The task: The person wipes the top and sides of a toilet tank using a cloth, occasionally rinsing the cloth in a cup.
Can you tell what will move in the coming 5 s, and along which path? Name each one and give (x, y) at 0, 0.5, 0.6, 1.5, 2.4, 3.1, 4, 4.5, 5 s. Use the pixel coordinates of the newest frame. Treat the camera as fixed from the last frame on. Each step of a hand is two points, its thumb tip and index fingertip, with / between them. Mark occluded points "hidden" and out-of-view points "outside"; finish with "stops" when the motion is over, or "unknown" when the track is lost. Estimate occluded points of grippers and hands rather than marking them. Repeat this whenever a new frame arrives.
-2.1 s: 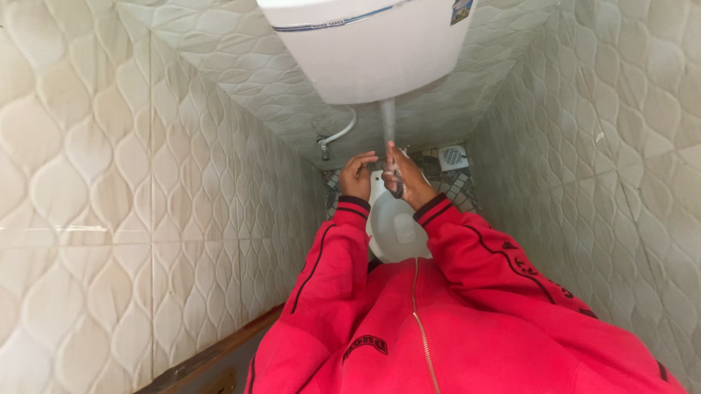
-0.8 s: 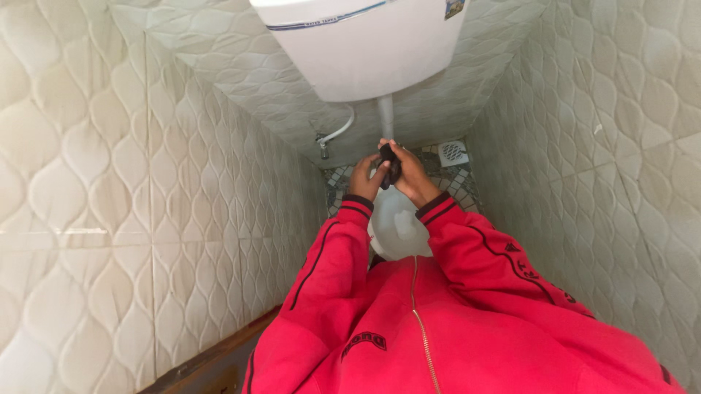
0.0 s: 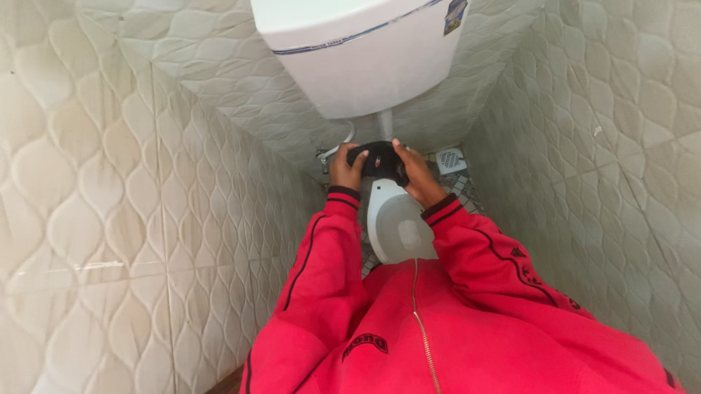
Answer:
black cloth: (379, 161) (391, 129) (395, 122) (390, 5) outside outside outside (237, 21) (258, 12)
left hand: (366, 153)/(356, 148) (335, 117)/(329, 109) (329, 108)/(324, 101) outside outside outside outside outside (271, 12)/outside
right hand: (396, 142)/(385, 149) (410, 119)/(392, 113) (416, 111)/(396, 104) outside outside outside (264, 54)/(263, 26) (265, 58)/(260, 28) (280, 52)/(256, 27)

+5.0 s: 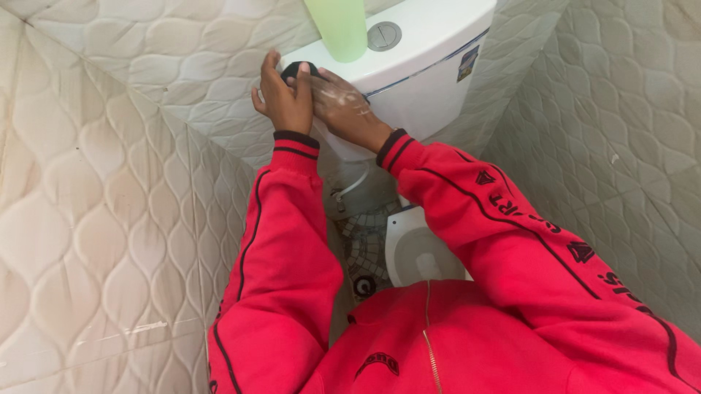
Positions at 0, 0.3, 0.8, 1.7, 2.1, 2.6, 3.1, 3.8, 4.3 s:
black cloth: (298, 71) (316, 70) (340, 74) (410, 75) (459, 42) (413, 16) (456, 10) (468, 22) (456, 63)
left hand: (306, 67)/(273, 51) (309, 81)/(296, 70) (313, 90)/(300, 73) (301, 85)/(300, 74) (300, 83)/(299, 72) (303, 76)/(301, 61) stops
right hand: (318, 104)/(296, 85) (331, 98)/(312, 81) (352, 103)/(336, 88) (411, 97)/(409, 71) (459, 44)/(485, 8) (415, 41)/(409, 21) outside (489, 12)/outside (475, 59)/(491, 47)

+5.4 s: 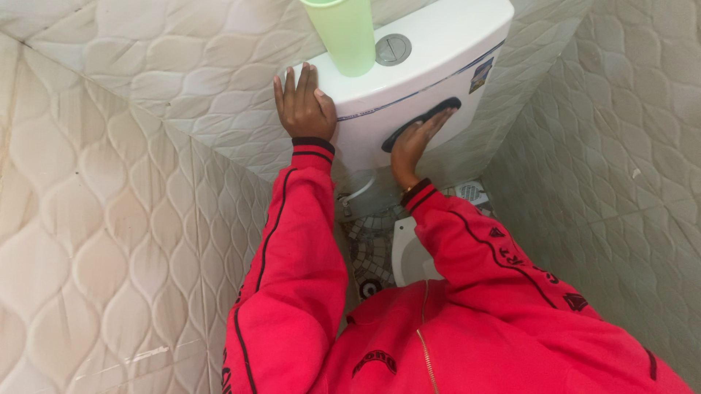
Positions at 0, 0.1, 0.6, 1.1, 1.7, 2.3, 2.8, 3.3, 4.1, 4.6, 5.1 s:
black cloth: (419, 118) (416, 118) (375, 128) (410, 120) (434, 98) (430, 101) (437, 80) (398, 106) (327, 115) (326, 124) (334, 133)
left hand: (316, 91)/(311, 67) (316, 91)/(312, 67) (316, 93)/(312, 70) (308, 116)/(274, 96) (304, 152)/(276, 139) (324, 154)/(297, 140) (320, 158)/(295, 145) (333, 157)/(307, 135) (345, 141)/(313, 114) (334, 131)/(295, 110) (332, 135)/(308, 117)
right hand: (418, 124)/(448, 109) (409, 125)/(441, 107) (368, 151)/(367, 126) (406, 139)/(412, 121) (424, 115)/(445, 89) (430, 113)/(435, 93) (442, 88)/(448, 68) (386, 125)/(378, 104) (326, 153)/(319, 128) (350, 155)/(330, 141) (357, 160)/(334, 149)

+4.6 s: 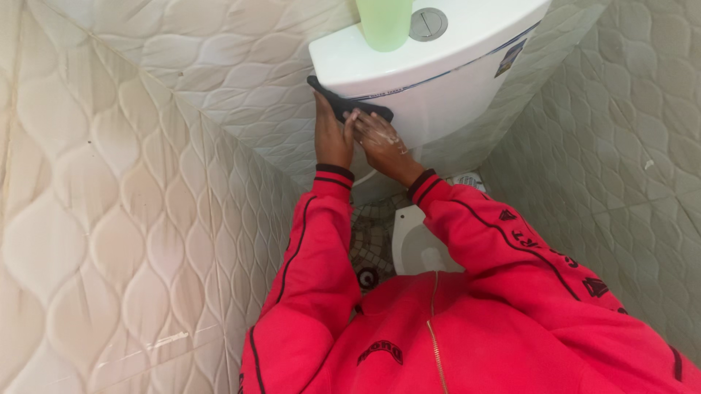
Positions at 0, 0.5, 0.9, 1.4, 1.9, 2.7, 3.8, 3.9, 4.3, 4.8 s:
black cloth: (346, 105) (350, 116) (353, 126) (359, 133) (363, 137) (380, 144) (448, 124) (455, 120) (482, 98) (476, 97)
left hand: (354, 112)/(316, 89) (349, 118)/(325, 99) (352, 127)/(330, 111) (356, 132)/(334, 117) (358, 138)/(344, 129) (370, 146)/(352, 142) (434, 126)/(435, 128) (440, 123)/(443, 126) (459, 111)/(463, 114) (455, 117)/(457, 123)
right hand: (367, 140)/(348, 124) (373, 145)/(351, 132) (375, 152)/(354, 140) (366, 156)/(363, 146) (364, 153)/(370, 144) (392, 163)/(386, 146) (448, 139)/(449, 129) (452, 133)/(457, 125) (478, 110)/(492, 98) (474, 104)/(490, 89)

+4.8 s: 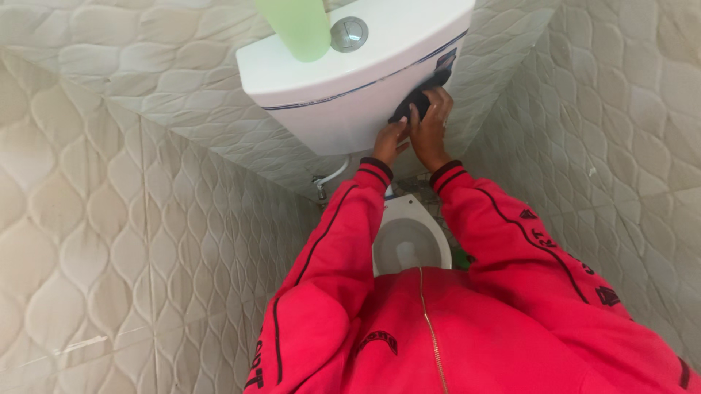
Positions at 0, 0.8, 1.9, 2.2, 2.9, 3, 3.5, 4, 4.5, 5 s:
black cloth: (418, 98) (351, 106) (343, 161) (356, 172) (373, 186) (380, 190) (390, 202) (390, 196) (395, 197) (400, 198)
left hand: (402, 119)/(408, 124) (351, 139)/(356, 133) (331, 158)/(337, 153) (351, 163)/(345, 150) (361, 166)/(369, 162) (374, 171)/(376, 164) (391, 193)/(363, 155) (384, 197)/(374, 169) (390, 197)/(381, 170) (398, 205)/(384, 173)
right hand: (412, 106)/(425, 91) (354, 125)/(347, 110) (349, 156)/(352, 138) (361, 163)/(369, 146) (375, 172)/(364, 164) (380, 171)/(365, 166) (378, 186)/(374, 178) (386, 181)/(385, 187) (390, 174)/(391, 189) (416, 159)/(396, 190)

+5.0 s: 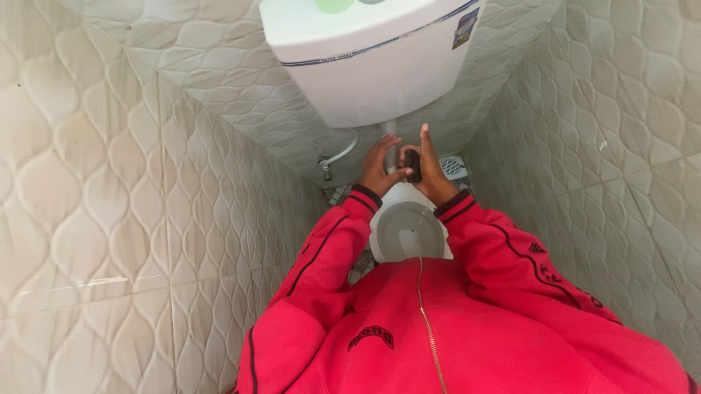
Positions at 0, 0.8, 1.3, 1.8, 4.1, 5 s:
black cloth: (412, 165) (402, 159) (396, 154) (427, 105) outside outside
light green plastic cup: (334, 5) (334, 5) (334, 5) (334, 5) outside outside
left hand: (409, 173)/(397, 140) (389, 150)/(381, 147) (385, 137)/(381, 138) (341, 57)/(320, 42) outside outside
right hand: (430, 126)/(408, 157) (397, 156)/(395, 147) (400, 149)/(402, 143) (422, 103)/(432, 79) (337, 21)/outside outside

